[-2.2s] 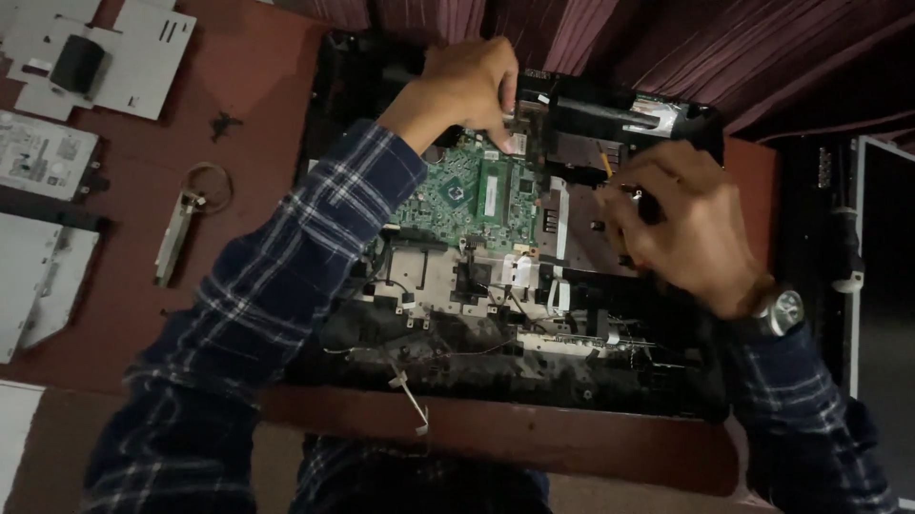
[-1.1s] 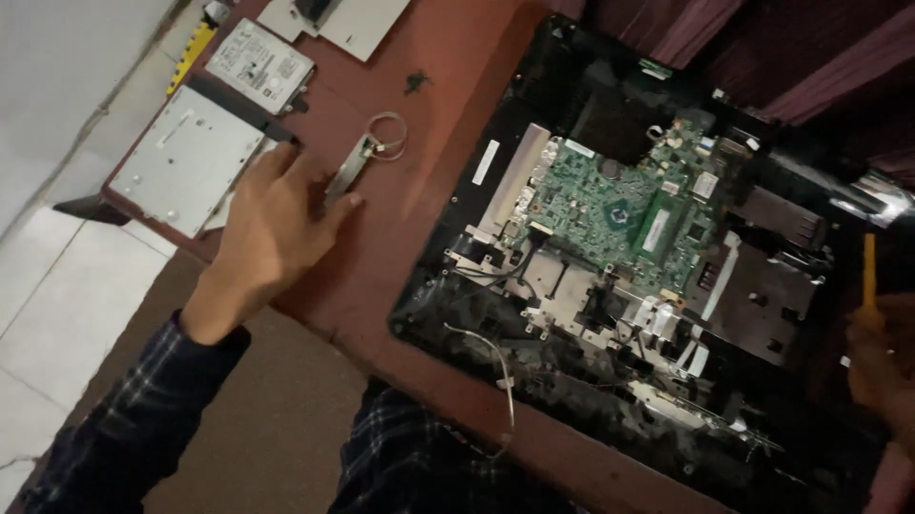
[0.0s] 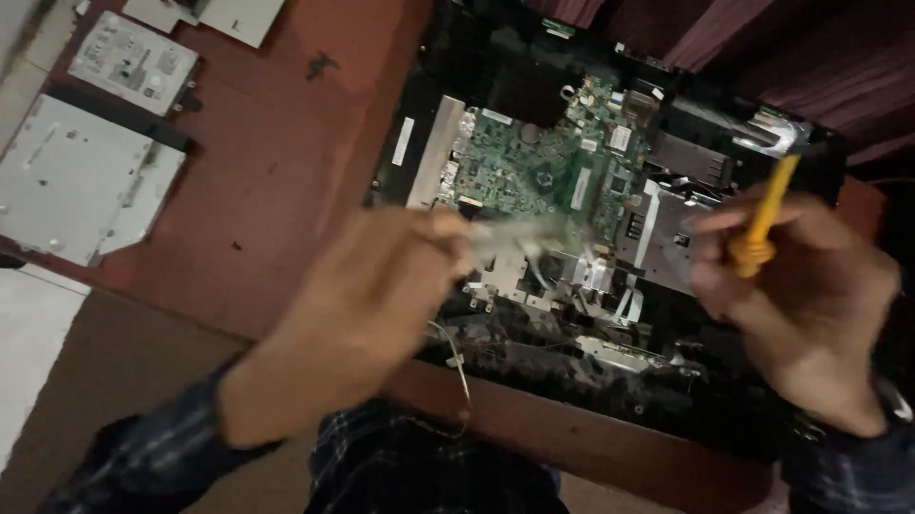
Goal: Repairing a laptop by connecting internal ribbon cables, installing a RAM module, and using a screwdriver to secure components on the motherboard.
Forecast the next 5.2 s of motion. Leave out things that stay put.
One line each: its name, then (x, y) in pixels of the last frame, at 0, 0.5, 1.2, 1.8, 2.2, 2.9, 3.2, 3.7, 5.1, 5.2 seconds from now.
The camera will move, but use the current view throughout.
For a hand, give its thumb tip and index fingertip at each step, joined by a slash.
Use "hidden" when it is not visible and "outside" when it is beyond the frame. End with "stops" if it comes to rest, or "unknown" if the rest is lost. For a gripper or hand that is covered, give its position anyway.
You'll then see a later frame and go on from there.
yellow screwdriver with red cap: (753, 243) (640, 286) (616, 289) (647, 303) (695, 273) (648, 356) (656, 355) (663, 336) (645, 329) (646, 328)
narrow circuit board with looped cable: (518, 236) (578, 294) (542, 285) (542, 281) (554, 248) (531, 303) (535, 305) (544, 309) (532, 294) (532, 294)
left hand: (449, 254)/(482, 283) (524, 313)/(546, 294) (553, 315)/(544, 274) (559, 296)/(549, 263) (539, 290)/(537, 220) (458, 258)/(442, 276) (459, 257)/(440, 271) (482, 286)/(495, 283) (486, 277)/(492, 284) (489, 278)/(492, 284)
right hand: (692, 264)/(715, 229) (591, 331)/(601, 275) (549, 304)/(584, 271) (582, 319)/(590, 288) (598, 282)/(610, 254) (593, 341)/(593, 321) (605, 331)/(598, 318) (612, 304)/(603, 293) (589, 311)/(591, 284) (590, 306)/(589, 284)

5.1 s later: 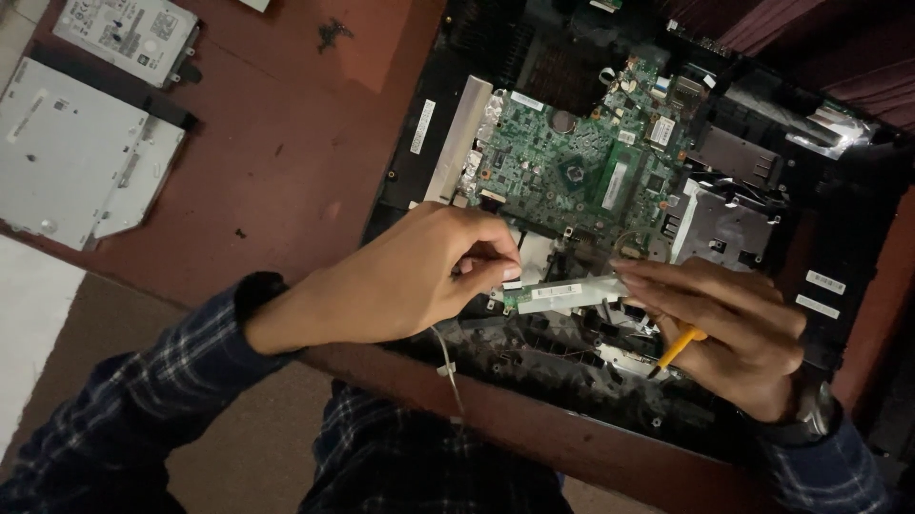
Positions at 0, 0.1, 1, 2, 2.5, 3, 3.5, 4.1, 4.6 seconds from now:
yellow screwdriver with red cap: (686, 340) (687, 338) (688, 345) (699, 338) (703, 335) (694, 339) (628, 345) (587, 350) (593, 348)
narrow circuit board with looped cable: (563, 294) (564, 294) (568, 292) (572, 276) (575, 275) (570, 280) (534, 294) (525, 301) (539, 306)
left hand: (515, 273)/(520, 279) (518, 274)/(520, 279) (483, 297)/(498, 289) (488, 260)/(540, 233) (495, 267)/(531, 250) (488, 273)/(519, 261) (504, 255)/(461, 275) (500, 267)/(501, 270) (508, 308)/(517, 289)
right hand: (624, 314)/(629, 287) (625, 309)/(627, 287) (633, 305)/(639, 294) (629, 305)/(643, 288) (636, 304)/(649, 281) (628, 304)/(640, 286) (591, 322)/(593, 312) (584, 326)/(565, 318) (585, 342)/(568, 312)

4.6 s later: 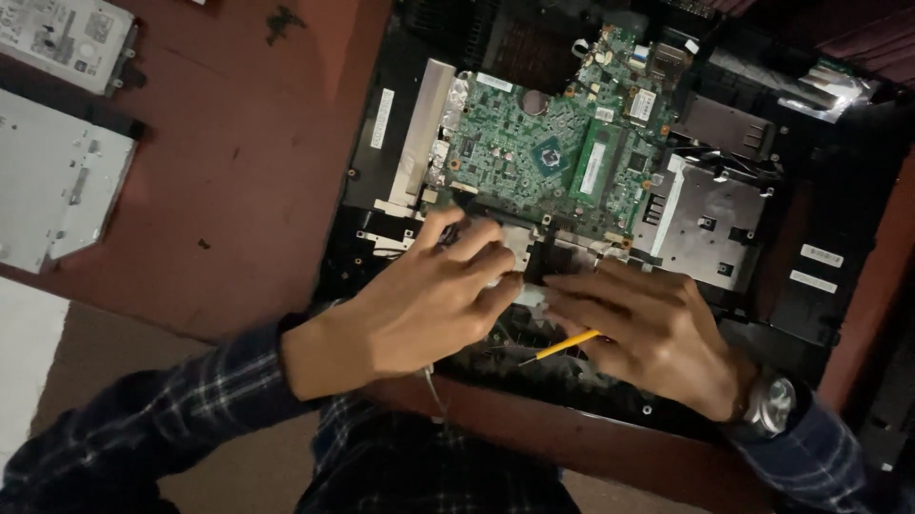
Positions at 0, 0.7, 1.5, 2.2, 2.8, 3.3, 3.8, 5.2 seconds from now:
yellow screwdriver with red cap: (578, 340) (639, 281) (603, 318) (569, 327) (576, 323) (702, 300) (813, 280) (592, 386)
left hand: (490, 302)/(497, 282) (461, 293)/(518, 288) (465, 293)/(519, 285) (481, 300)/(515, 261) (489, 319)/(508, 283) (191, 255)/(199, 238) (195, 245)/(203, 244) (497, 391)/(470, 382)
right hand: (569, 334)/(551, 303) (600, 299)/(584, 268) (598, 302)/(583, 297) (551, 322)/(559, 313) (551, 335)/(554, 301) unknown

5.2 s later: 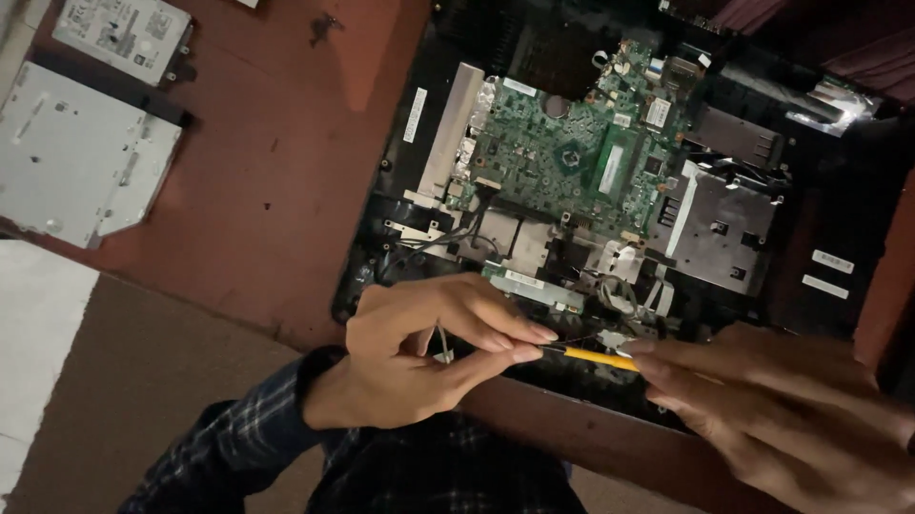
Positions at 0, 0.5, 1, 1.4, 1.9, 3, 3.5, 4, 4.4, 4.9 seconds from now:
yellow screwdriver with red cap: (618, 363) (721, 348) (790, 310) (766, 303) (714, 298) (668, 314) (681, 334) (671, 314) stops
left hand: (531, 356)/(510, 340) (559, 331)/(555, 315) (608, 327)/(602, 268) (573, 395)/(580, 308) (582, 389)/(579, 305) (576, 391)/(573, 302) (635, 353)/(637, 300) (669, 344)/(655, 269) (646, 320)/(659, 269) (648, 318)/(655, 282)
right hand: (768, 359)/(672, 351) (715, 371)/(745, 334) (789, 308)/outside (715, 308)/(859, 261) (675, 321)/(764, 258) (704, 348)/(687, 285) (704, 362)/(697, 309) (710, 366)/(699, 316) (709, 347)/(687, 314) (718, 344)/(696, 319)

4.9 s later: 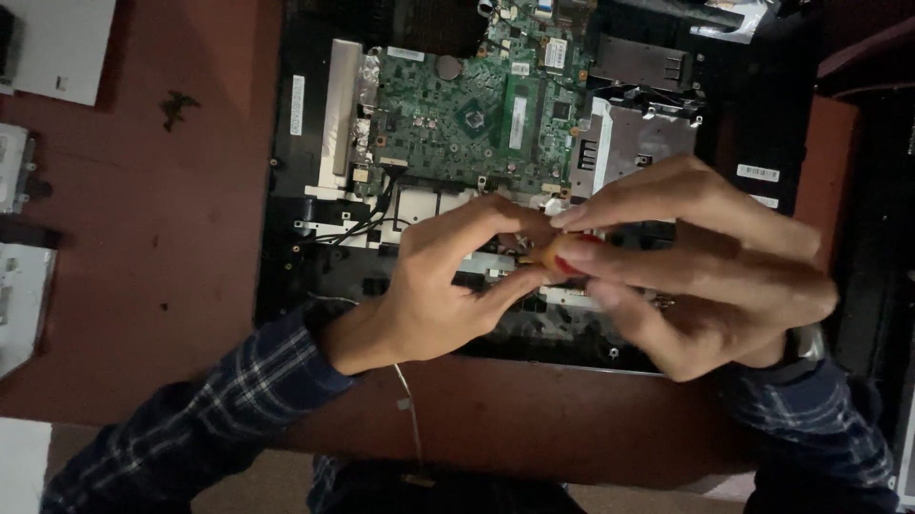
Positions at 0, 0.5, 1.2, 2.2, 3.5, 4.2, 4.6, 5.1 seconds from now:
left hand: (553, 270)/(547, 231) (552, 276)/(558, 233) (553, 276)/(562, 244) (558, 279)/(557, 250) (566, 284)/(557, 245) (557, 274)/(557, 235) (570, 294)/(572, 242) (567, 279)/(558, 229)
right hand: (591, 286)/(569, 264) (595, 294)/(587, 271) (592, 280)/(600, 256) (616, 286)/(594, 271) (587, 299)/(601, 259) (608, 301)/(592, 267) (576, 313)/(593, 260) (570, 332)/(593, 247)

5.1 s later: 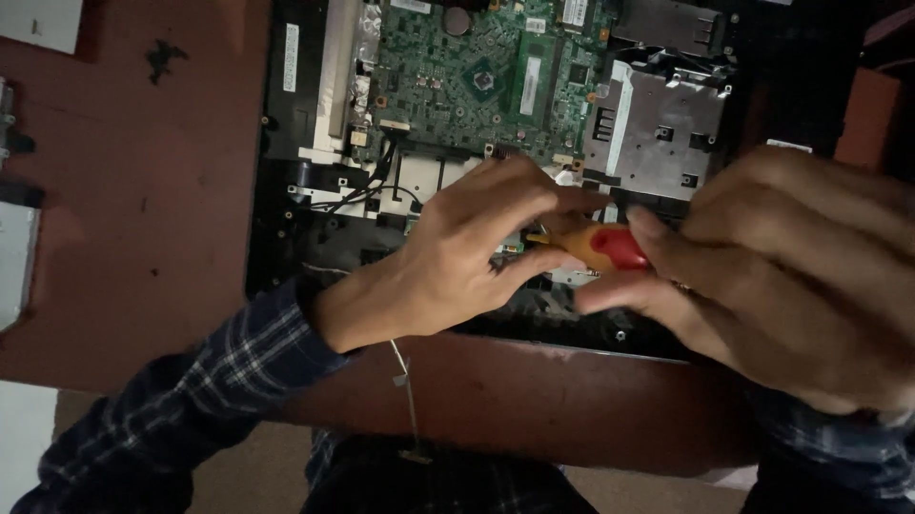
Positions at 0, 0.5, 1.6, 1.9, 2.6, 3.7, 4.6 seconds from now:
yellow screwdriver with red cap: (586, 244) (590, 239) (600, 244) (602, 251) (587, 246) (697, 208) (696, 324)
tiny black screw: (153, 273) (153, 273) (153, 273) (153, 273) (153, 273) (158, 272) (395, 364)
left hand: (582, 259)/(575, 204) (582, 258)/(587, 215) (558, 254)/(591, 196) (558, 261)/(596, 200) (548, 249)/(592, 159) (138, 273)/(143, 271) (390, 388)/(355, 362)
right hand: (585, 315)/(616, 222) (626, 286)/(608, 231) (566, 287)/(649, 244) (542, 272)/(644, 245) (628, 250)/(622, 217) (747, 237)/(760, 149) (785, 365)/(756, 275)

